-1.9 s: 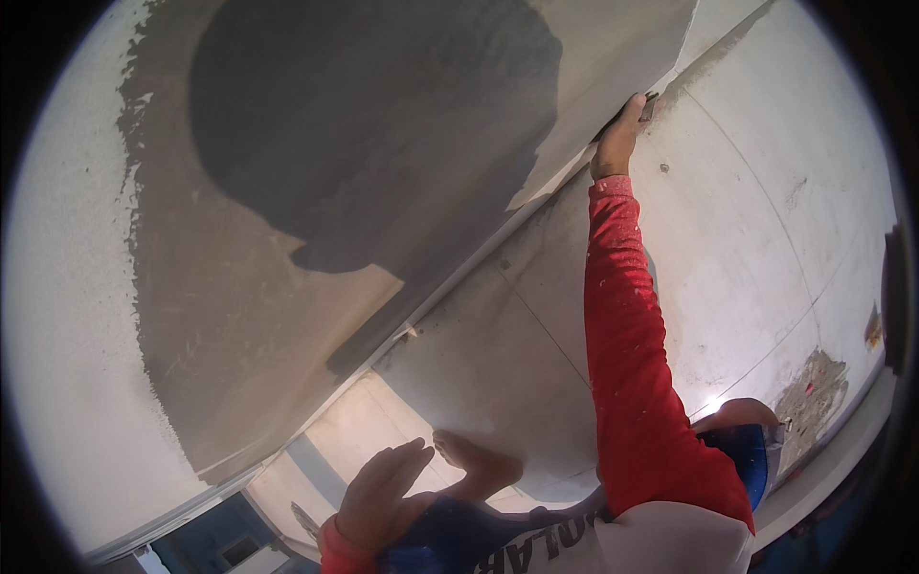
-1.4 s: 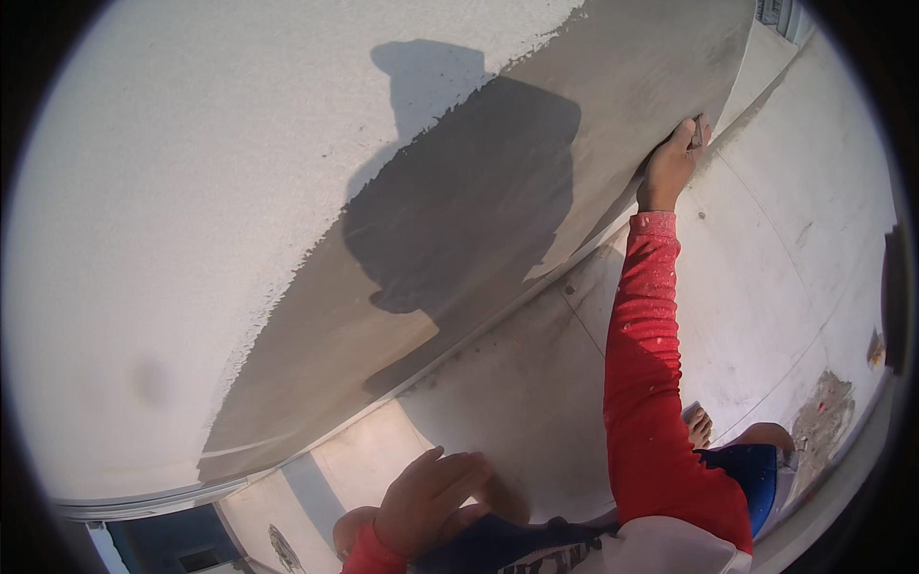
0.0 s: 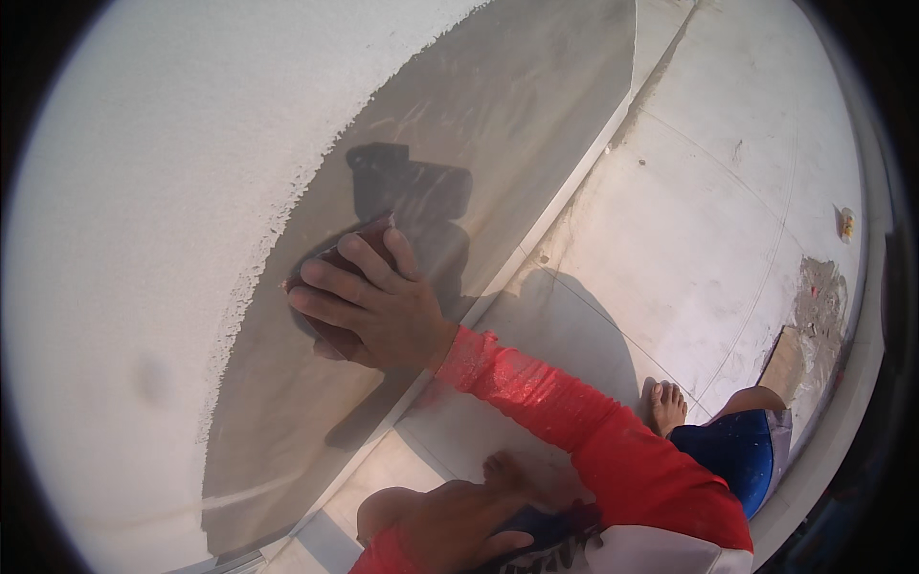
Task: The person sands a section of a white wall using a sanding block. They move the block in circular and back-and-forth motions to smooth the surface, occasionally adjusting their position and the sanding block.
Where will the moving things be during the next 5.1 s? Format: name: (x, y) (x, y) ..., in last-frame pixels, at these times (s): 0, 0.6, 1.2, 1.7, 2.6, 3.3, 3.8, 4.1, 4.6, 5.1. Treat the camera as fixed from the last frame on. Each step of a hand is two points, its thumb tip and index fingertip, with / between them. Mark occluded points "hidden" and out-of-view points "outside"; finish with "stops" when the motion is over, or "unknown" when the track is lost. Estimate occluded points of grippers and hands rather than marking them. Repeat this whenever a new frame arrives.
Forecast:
reddish-brown sanding block: (342, 276) (507, 169) (596, 122) (569, 167) (441, 336) (310, 347) (231, 448) (326, 266) (499, 127) (437, 223)
left hand: (534, 542)/(520, 488) (525, 528)/(509, 443) (555, 541)/(525, 482) (552, 539)/(506, 454) (525, 530)/(501, 480) (523, 551)/(524, 540) outside/(490, 568) outside/(426, 569) (458, 565)/(454, 549) outside/(424, 552)
right hand: (324, 323)/(313, 255) (442, 232)/(504, 153) (611, 113)/(599, 100) (570, 176)/(576, 164) (441, 321)/(477, 293) (315, 369)/(315, 303) (240, 453)/(206, 444) (287, 312)/(330, 213) (448, 155)/(511, 100) (378, 263)/(426, 206)

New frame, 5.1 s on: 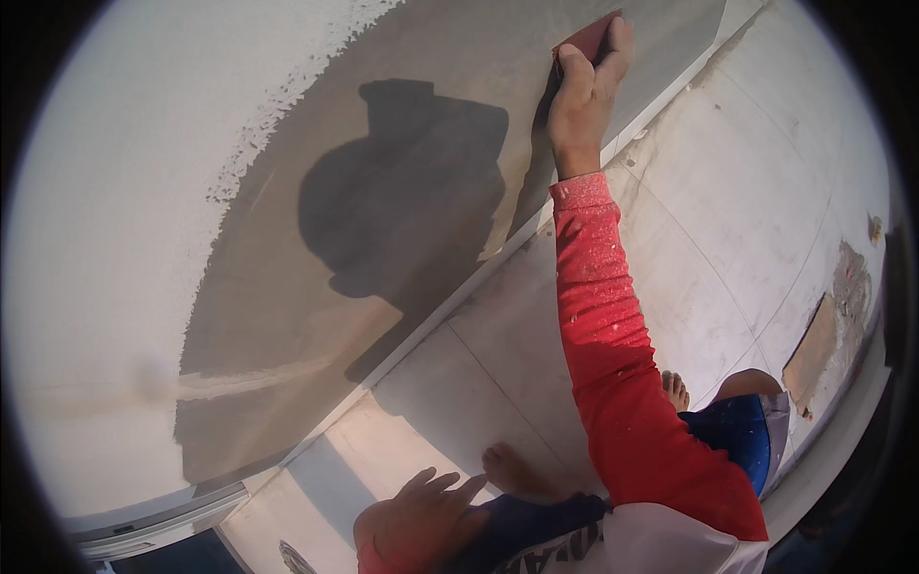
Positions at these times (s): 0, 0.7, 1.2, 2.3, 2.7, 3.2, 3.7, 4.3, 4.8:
reddish-brown sanding block: (589, 43) (558, 134) (613, 119) (597, 143) (607, 137) (545, 184) (437, 291) (476, 244) (343, 352)
left hand: (491, 512)/(484, 480) (491, 516)/(464, 482) (420, 494)/(406, 476) (502, 499)/(478, 476) (488, 508)/(463, 483) (502, 514)/(476, 489) (521, 523)/(495, 497) (423, 521)/(406, 495) (443, 496)/(430, 490)
right hand: (520, 64)/(568, 36) (514, 164)/(553, 143) (590, 143)/(598, 139) (589, 150)/(609, 148) (584, 152)/(601, 147) (530, 198)/(559, 176) (433, 299)/(465, 261) (466, 257)/(501, 228) (344, 357)/(381, 306)

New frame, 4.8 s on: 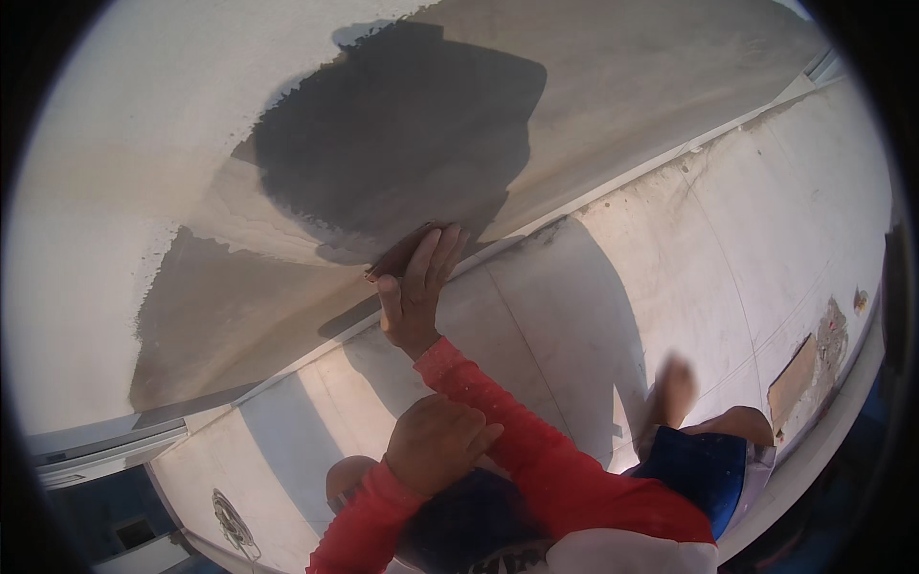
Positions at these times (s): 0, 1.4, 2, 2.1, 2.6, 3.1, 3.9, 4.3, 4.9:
reddish-brown sanding block: (406, 253) (659, 106) outside (204, 176) (302, 192) (277, 286) hidden (61, 123) (79, 116)
left hand: (497, 453)/(478, 446) (457, 497)/(464, 479) (423, 564)/(417, 547) (428, 545)/(426, 529) outside/(393, 561) (387, 540)/(374, 525) (411, 493)/(395, 465) (390, 505)/(363, 471) (393, 497)/(380, 467)
right hand: (407, 258)/(472, 210) (603, 110)/(644, 107) outside (185, 231)/(204, 108) (290, 210)/(345, 92) (263, 277)/(237, 202) unknown

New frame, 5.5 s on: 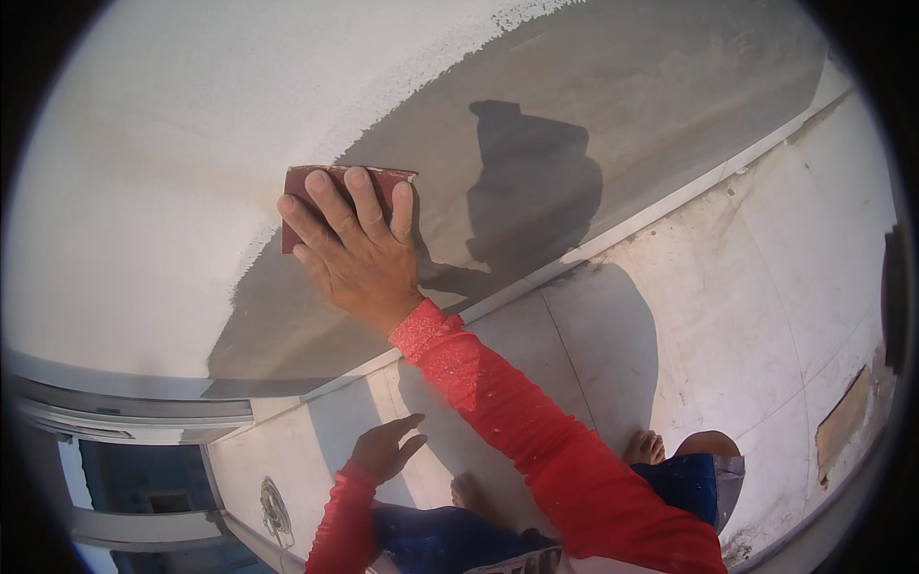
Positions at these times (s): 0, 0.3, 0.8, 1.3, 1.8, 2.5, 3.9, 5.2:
reddish-brown sanding block: (347, 208) (417, 163) (558, 97) (672, 66) (686, 87) (498, 238) (671, 185) (428, 242)
left hand: (414, 443)/(409, 421) (368, 465)/(365, 449) (362, 455)/(363, 440) (363, 489)/(355, 460) (361, 488)/(355, 467) (401, 486)/(394, 445) (382, 478)/(372, 446) (395, 510)/(393, 476)
right hand: (305, 221)/(302, 160) (490, 20)/outside (566, 5)/outside (608, 87)/(637, 84) (604, 115)/(648, 113) (495, 235)/(550, 218) (668, 189)/(659, 179) (399, 261)/(459, 222)

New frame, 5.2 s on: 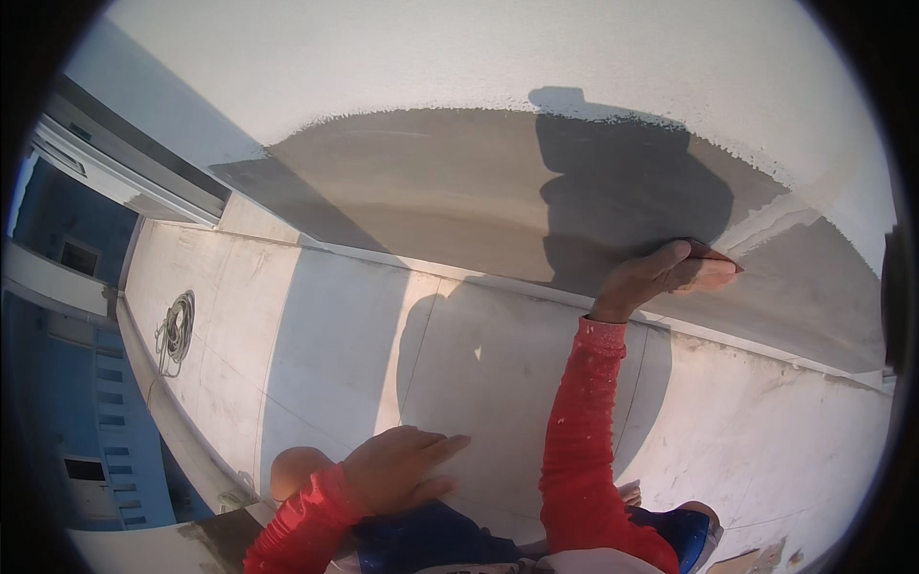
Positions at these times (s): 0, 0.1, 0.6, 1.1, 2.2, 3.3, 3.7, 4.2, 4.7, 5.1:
reddish-brown sanding block: (704, 255) (610, 224) (421, 134) (501, 94) (716, 168) (341, 148) (754, 258) (726, 263) (655, 229) (463, 216)
left hand: (455, 481)/(459, 434) (439, 443)/(442, 409) (463, 369)/(471, 348) (391, 340)/(395, 321) (311, 435)/(330, 401) (257, 382)/(273, 365) (240, 295)/(248, 291) (283, 280)/(291, 254) (310, 294)/(314, 276) (332, 281)/(340, 265)
right hand: (683, 249)/(723, 262) (587, 219)/(674, 231) (431, 134)/(523, 95) (468, 87)/(589, 106) (729, 171)/(762, 181) (381, 133)/(431, 105) (740, 226)/(737, 211) (705, 227)/(730, 264) (631, 205)/(680, 246) (432, 205)/(503, 218)

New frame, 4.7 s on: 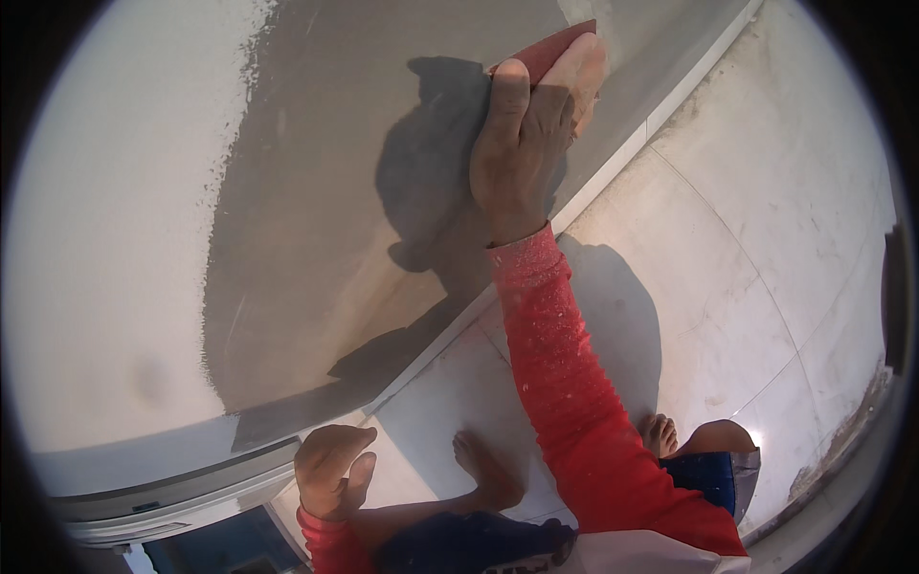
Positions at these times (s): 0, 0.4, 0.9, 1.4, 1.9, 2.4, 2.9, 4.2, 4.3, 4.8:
reddish-brown sanding block: (544, 56) (408, 260) (403, 287) (421, 303) (450, 298) (512, 243) (573, 156) (421, 337) (493, 267) (390, 309)
left hand: (377, 453)/(367, 436) (377, 429)/(373, 408) (406, 416)/(415, 400) (403, 422)/(416, 409) (392, 406)/(405, 399) (392, 404)/(392, 385) (381, 414)/(367, 373) (337, 460)/(337, 442) (317, 475)/(310, 454) (362, 459)/(354, 437)
right hand: (493, 66)/(584, 42) (378, 283)/(438, 220) (390, 291)/(423, 242) (389, 329)/(420, 277) (418, 318)/(459, 281) (477, 261)/(528, 234) (531, 184)/(572, 165) (398, 356)/(441, 322) (470, 285)/(507, 254) (373, 333)/(416, 280)

